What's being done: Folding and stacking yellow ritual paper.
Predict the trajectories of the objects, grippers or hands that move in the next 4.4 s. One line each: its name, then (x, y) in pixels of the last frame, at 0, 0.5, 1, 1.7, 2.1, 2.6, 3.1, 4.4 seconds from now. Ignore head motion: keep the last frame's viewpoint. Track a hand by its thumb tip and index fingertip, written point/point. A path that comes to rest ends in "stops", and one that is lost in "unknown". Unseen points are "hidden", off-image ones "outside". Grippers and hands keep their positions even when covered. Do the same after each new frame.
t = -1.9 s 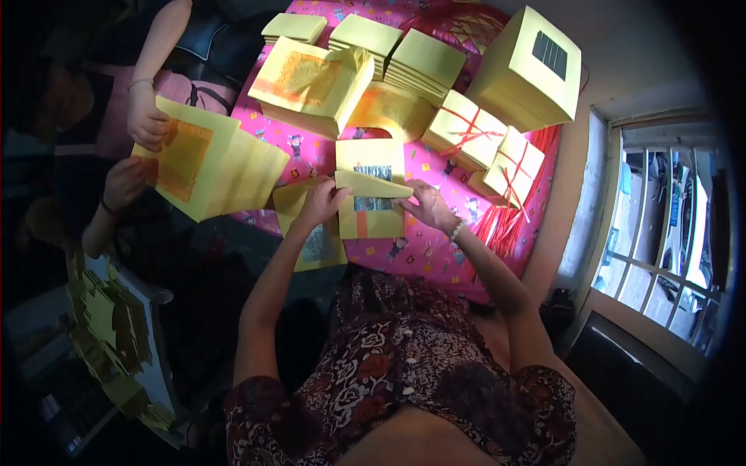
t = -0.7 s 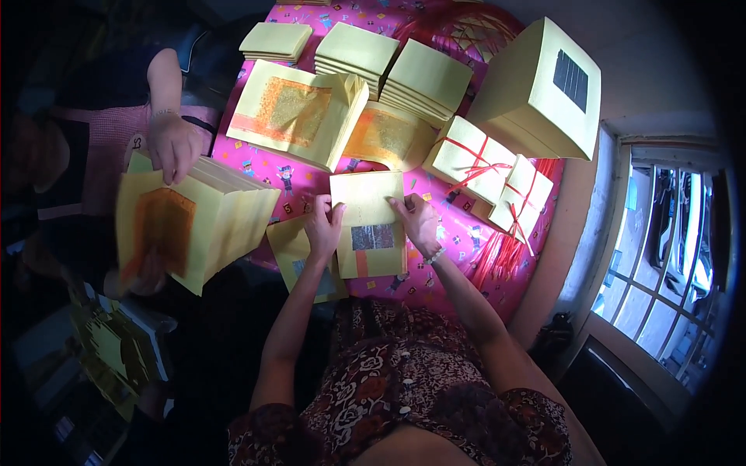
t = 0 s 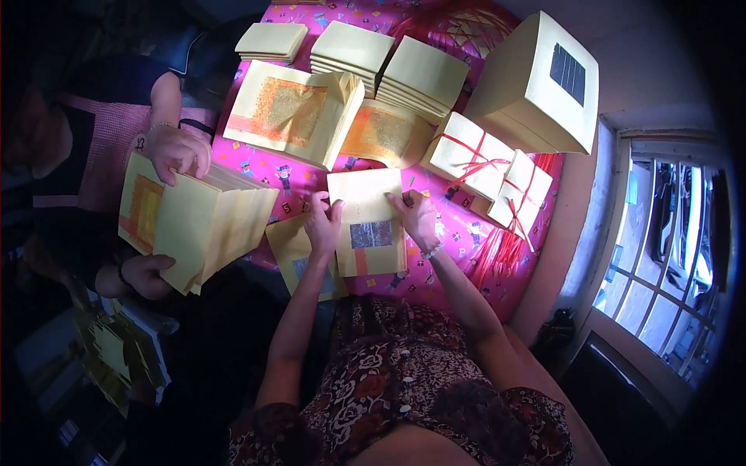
yellow paper sheaf with silver foil: (365, 197) (366, 195) (365, 195) (366, 194) (366, 193) (366, 194) (367, 194) (439, 222)
left hand: (343, 202)/(328, 195) (344, 203)/(337, 197) (365, 212)/(349, 197) (368, 209)/(349, 196) (369, 211)/(349, 196) (359, 216)/(352, 201) (344, 217)/(337, 216) (411, 241)/(408, 237)
right hand: (391, 196)/(401, 203) (391, 195)/(402, 202) (388, 195)/(402, 201) (389, 196)/(405, 198) (381, 223)/(388, 220) (379, 218)/(387, 214) (386, 220)/(392, 215) (446, 241)/(447, 233)

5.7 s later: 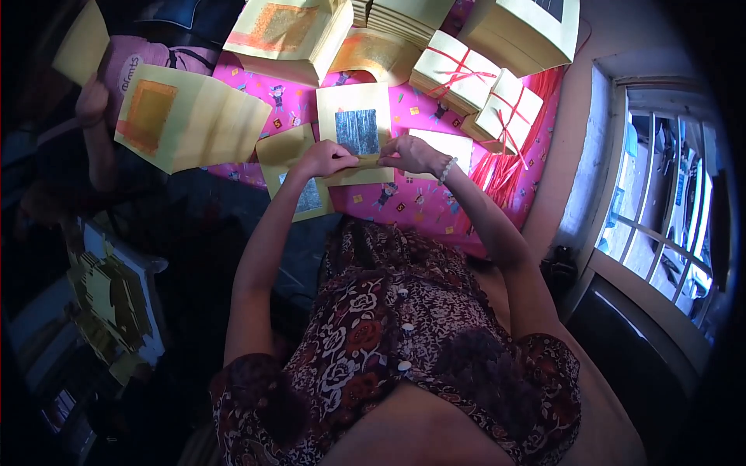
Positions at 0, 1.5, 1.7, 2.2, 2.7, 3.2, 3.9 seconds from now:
yellow paper sheaf with silver foil: (356, 133) (350, 94) (348, 91) stops
left hand: (355, 163)/(349, 165) (334, 128)/(322, 120) (332, 129)/(320, 118) (332, 127)/(318, 108) (332, 129)/(317, 112) (336, 126)/(326, 111) (350, 133)/(340, 122)
right hand: (382, 164)/(383, 160) (382, 128)/(397, 134) (380, 123)/(396, 134) (379, 121)/(395, 131) (379, 121)/(393, 132) (379, 121)/(392, 130) (364, 133)/(371, 128)

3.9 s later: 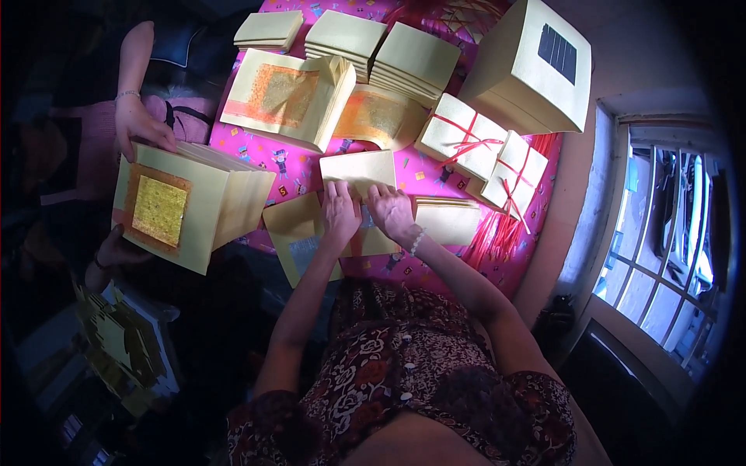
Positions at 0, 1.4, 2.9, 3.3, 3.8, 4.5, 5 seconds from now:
yellow paper sheaf with silver foil: (358, 174) (357, 179) (445, 225) (440, 219) (441, 217) (451, 224) (451, 224)
yellow paper sheaf with silver foil: (372, 234) (372, 234) (372, 234) (372, 234) (372, 234) (372, 234) (364, 216)
left hand: (356, 198)/(346, 188) (337, 201)/(336, 199) (417, 238)/(413, 235) (411, 230)/(413, 231) (414, 225)/(412, 228) (412, 260)/(405, 249) (359, 253)/(357, 238)
right hand: (370, 199)/(377, 194) (367, 203)/(374, 190) (461, 228)/(463, 222) (457, 222)/(466, 218) (457, 221)/(466, 220) (458, 228)/(471, 218) (388, 248)/(386, 232)

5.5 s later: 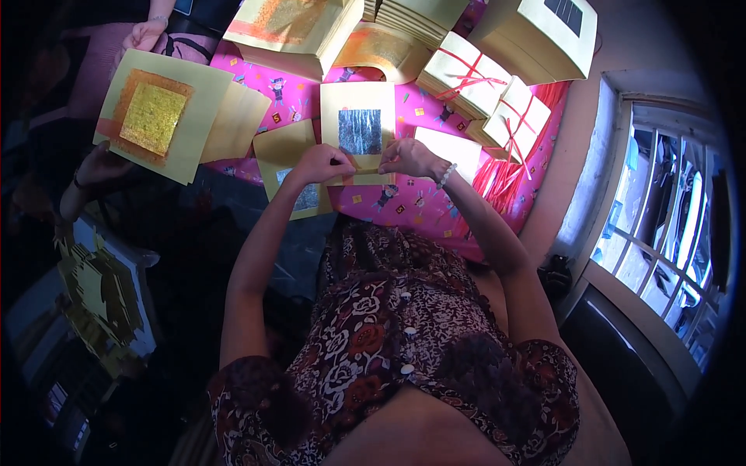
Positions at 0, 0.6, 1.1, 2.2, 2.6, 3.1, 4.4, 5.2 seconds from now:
yellow paper sheaf with silver foil: (359, 132) (358, 132) (359, 131) (360, 118) (360, 115) (358, 115) (355, 110) (354, 108)
left hand: (351, 172)/(349, 169) (352, 173)/(350, 170) (354, 176)/(350, 172) (337, 146)/(331, 123) (333, 123)/(322, 112) (334, 119)/(320, 104) (352, 125)/(339, 109) (354, 126)/(337, 108)
right hand: (381, 173)/(385, 167) (381, 183)/(382, 162) (380, 181)/(381, 163) (389, 136)/(392, 123) (389, 115)/(400, 119) (386, 112)/(399, 119) (383, 109)/(396, 116) (370, 126)/(380, 121)

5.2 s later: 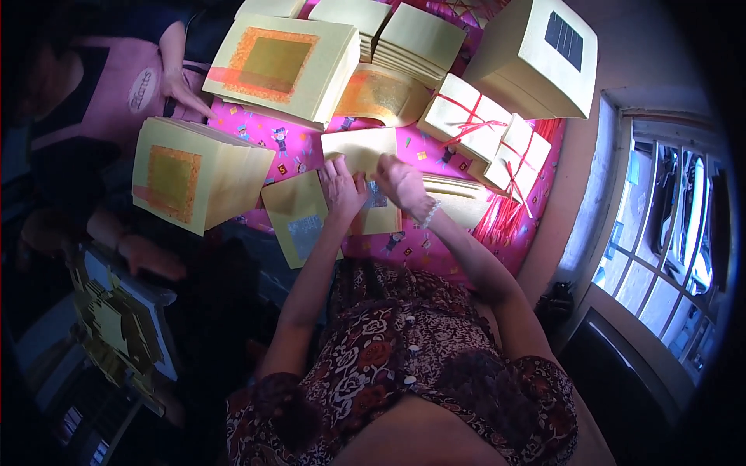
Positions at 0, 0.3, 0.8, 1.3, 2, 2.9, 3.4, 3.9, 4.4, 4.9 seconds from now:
yellow paper sheaf with silver foil: (359, 153) (360, 152) (360, 154) (361, 156) (363, 157) (388, 184) (455, 212) (452, 202) stops
left hand: (360, 173)/(343, 156) (361, 174)/(347, 160) (345, 180)/(339, 180) (338, 179)/(339, 177) (342, 182)/(347, 185) (359, 195)/(357, 188) (414, 221)/(411, 213) (424, 226)/(408, 196) (412, 208)/(410, 183) (411, 208)/(408, 178)
right hand: (375, 173)/(385, 167) (374, 183)/(380, 175) (376, 182)/(381, 175) (374, 179)/(382, 172) (374, 179)/(373, 170) (412, 201)/(435, 171) (466, 217)/(464, 207) (462, 203)/(462, 197) (459, 205)/(464, 199) (454, 200)/(471, 197)

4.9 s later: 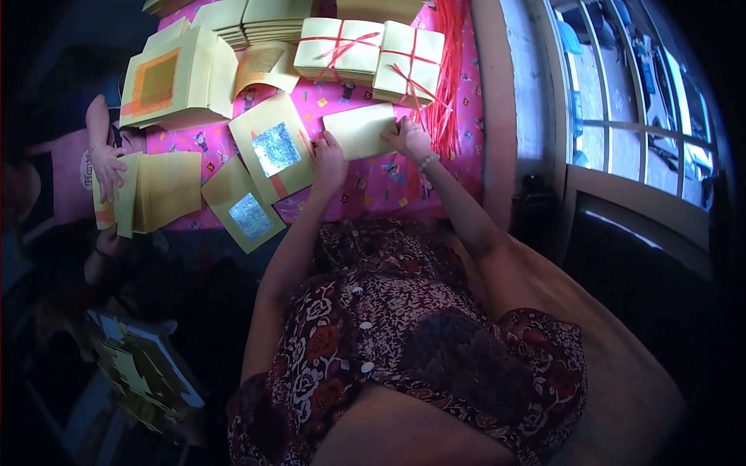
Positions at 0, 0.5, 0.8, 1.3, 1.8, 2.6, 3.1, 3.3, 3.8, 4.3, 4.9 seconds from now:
left hand: (341, 159)/(324, 131) (340, 164)/(323, 131) (340, 163)/(322, 131) (333, 155)/(328, 143) (301, 192)/(284, 170) (281, 199)/(279, 191) (279, 190)/(278, 188) (280, 192)/(279, 189) (283, 193)/(281, 190) (285, 193)/(282, 189) (281, 191)/(278, 180)
right hand: (381, 135)/(402, 127) (380, 137)/(399, 131) (380, 140)/(398, 134) (381, 143)/(396, 137) (375, 140)/(387, 124) (319, 183)/(316, 166) (316, 180)/(314, 161) (318, 185)/(312, 162) (319, 185)/(307, 161) (319, 186)/(311, 162) (319, 176)/(310, 157)

